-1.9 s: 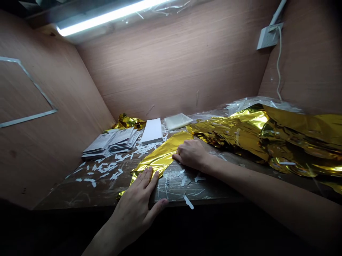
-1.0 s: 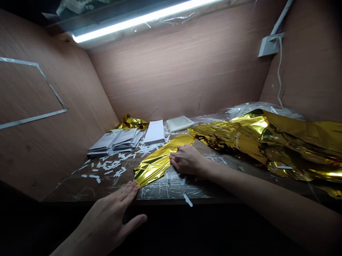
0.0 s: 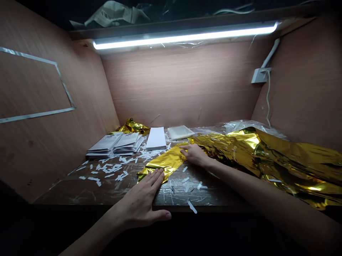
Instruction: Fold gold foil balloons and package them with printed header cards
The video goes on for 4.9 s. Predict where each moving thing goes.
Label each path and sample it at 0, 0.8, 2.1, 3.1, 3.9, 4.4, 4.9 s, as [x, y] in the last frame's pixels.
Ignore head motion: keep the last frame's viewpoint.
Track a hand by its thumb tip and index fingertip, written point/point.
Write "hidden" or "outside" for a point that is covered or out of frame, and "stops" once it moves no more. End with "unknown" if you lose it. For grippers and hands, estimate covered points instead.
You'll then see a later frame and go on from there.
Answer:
gold foil balloon: [167, 162] [159, 164] [157, 169] [160, 167] [164, 165] [167, 168] [166, 168]
left hand: [171, 219]/[167, 175] [167, 230]/[165, 176] [156, 189]/[160, 181] [154, 179]/[157, 175] [166, 165]/[164, 151] [162, 168]/[170, 169] [160, 171]/[165, 171]

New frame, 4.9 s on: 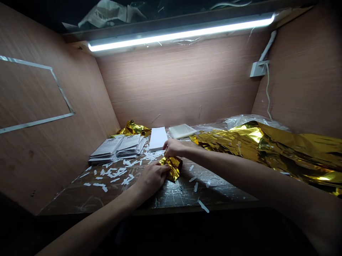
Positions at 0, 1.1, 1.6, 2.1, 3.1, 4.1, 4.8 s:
gold foil balloon: [172, 168] [164, 171] [165, 170] [178, 149] [180, 149] [195, 154] [184, 162]
printed white header card: [159, 137] [159, 137] [159, 137] [159, 137] [160, 135] [176, 152] [176, 151]
left hand: [166, 171]/[172, 171] [163, 172]/[162, 177] [166, 177]/[159, 181] [155, 148]/[155, 150] [150, 140]/[152, 145] [186, 176]/[180, 181] [184, 168]/[183, 157]

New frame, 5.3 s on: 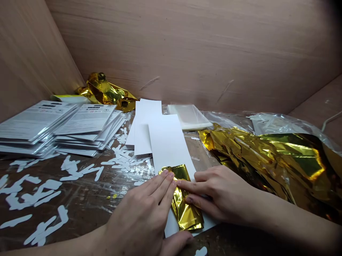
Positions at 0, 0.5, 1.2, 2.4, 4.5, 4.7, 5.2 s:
printed white header card: [171, 153] [174, 151] [183, 196] [180, 157] [216, 119] [191, 140] [175, 156]
clear plastic sleeve: hidden hidden hidden [210, 134] [174, 86] [167, 89] [145, 120]
left hand: [188, 234]/[180, 182] [188, 234]/[179, 183] outside/[171, 217] [158, 156]/[153, 156] [179, 87]/[175, 89] [162, 101]/[161, 100] [137, 128]/[144, 122]
right hand: [189, 200]/[175, 185] [183, 159]/[183, 156] [185, 204]/[182, 172] [206, 178]/[209, 182] [237, 135]/[226, 141] [212, 149]/[212, 160] [198, 165]/[201, 175]

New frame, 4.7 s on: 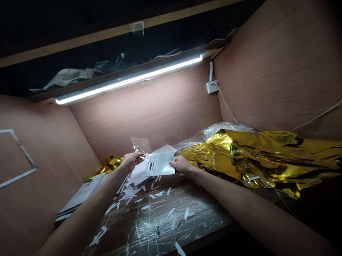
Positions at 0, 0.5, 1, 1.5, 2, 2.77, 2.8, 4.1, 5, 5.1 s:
printed white header card: [160, 164] [153, 176] [153, 179] [156, 177] [155, 169] [158, 167] [158, 166] [158, 164] [151, 170] [151, 170]
clear plastic sleeve: [141, 148] [134, 164] [129, 178] [131, 179] [135, 174] [143, 171] [144, 171] [152, 167] [151, 171] [151, 171]
left hand: [142, 153]/[141, 153] [133, 169]/[134, 165] [129, 169]/[129, 166] [130, 170]/[129, 167] [135, 173]/[136, 168] [138, 175]/[144, 170] [138, 176]/[144, 170] [143, 176]/[147, 176] stops
right hand: [169, 162]/[169, 167] [162, 172]/[166, 176] [159, 173]/[167, 178] [161, 171]/[170, 176] [163, 166]/[170, 171] [166, 162]/[171, 168] [166, 162]/[170, 168] [167, 159]/[171, 167] [161, 168]/[168, 176] [161, 168]/[169, 176]

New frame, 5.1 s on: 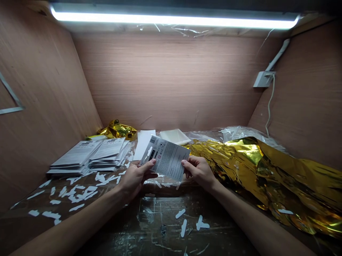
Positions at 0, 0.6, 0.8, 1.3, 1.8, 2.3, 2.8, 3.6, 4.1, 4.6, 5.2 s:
printed white header card: [167, 158] [162, 161] [159, 160] [157, 160] [158, 161] [160, 163] [159, 164] [159, 157] [154, 157] stops
clear plastic sleeve: [167, 159] [162, 162] [160, 162] [158, 162] [159, 162] [161, 164] [160, 166] [160, 159] [156, 159] [153, 160] [156, 160]
left hand: [157, 160]/[159, 161] [155, 158]/[157, 157] [165, 166]/[167, 168] [162, 163]/[161, 159] [156, 159]/[161, 162] [145, 155]/[147, 155] [145, 156]/[144, 156] [148, 156]/[150, 150] [151, 156]/[154, 153] [147, 155]/[149, 153] [150, 157]/[151, 156]
right hand: [182, 161]/[186, 172] [176, 165]/[180, 175] [173, 166]/[176, 176] [174, 166]/[178, 178] [174, 166]/[178, 177] [174, 167]/[180, 177] [174, 167]/[180, 175] [176, 160]/[179, 170] [170, 163]/[177, 172] [216, 138]/[215, 138] [218, 129]/[217, 126]

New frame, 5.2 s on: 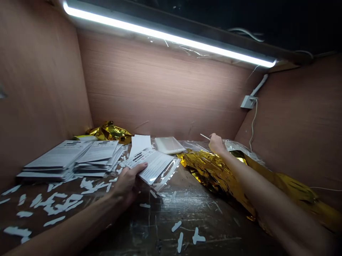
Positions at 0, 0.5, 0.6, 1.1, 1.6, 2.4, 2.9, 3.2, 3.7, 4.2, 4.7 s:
printed white header card: [150, 164] [144, 160] [145, 158] [144, 166] [144, 168] [152, 173] [154, 162] [156, 166] [157, 167] [156, 176] [161, 181]
clear plastic sleeve: [154, 168] [148, 162] [148, 159] [146, 168] [148, 171] [153, 176] [154, 165] [156, 168] [158, 168] [157, 178] [161, 183]
thin adhesive backing strip: [205, 137] [174, 158] [174, 159] [169, 168] [171, 165] hidden hidden hidden hidden hidden hidden
left hand: [148, 164]/[149, 164] [143, 157]/[144, 155] [143, 156]/[144, 154] [141, 164]/[143, 164] [145, 169]/[144, 167] [150, 171]/[154, 168] [155, 182]/[158, 173] [158, 186]/[162, 180] [152, 180]/[156, 175] [153, 177]/[148, 187] [156, 197]/[158, 195]
right hand: [212, 141]/[210, 138] [181, 158]/[179, 158] [179, 163]/[177, 164] [177, 168]/[175, 170] [176, 168]/[172, 169] [171, 181]/[168, 168] [155, 191]/[153, 190] [156, 194]/[154, 197] [208, 148]/[208, 150] [171, 187]/[168, 192] [171, 191]/[170, 188]

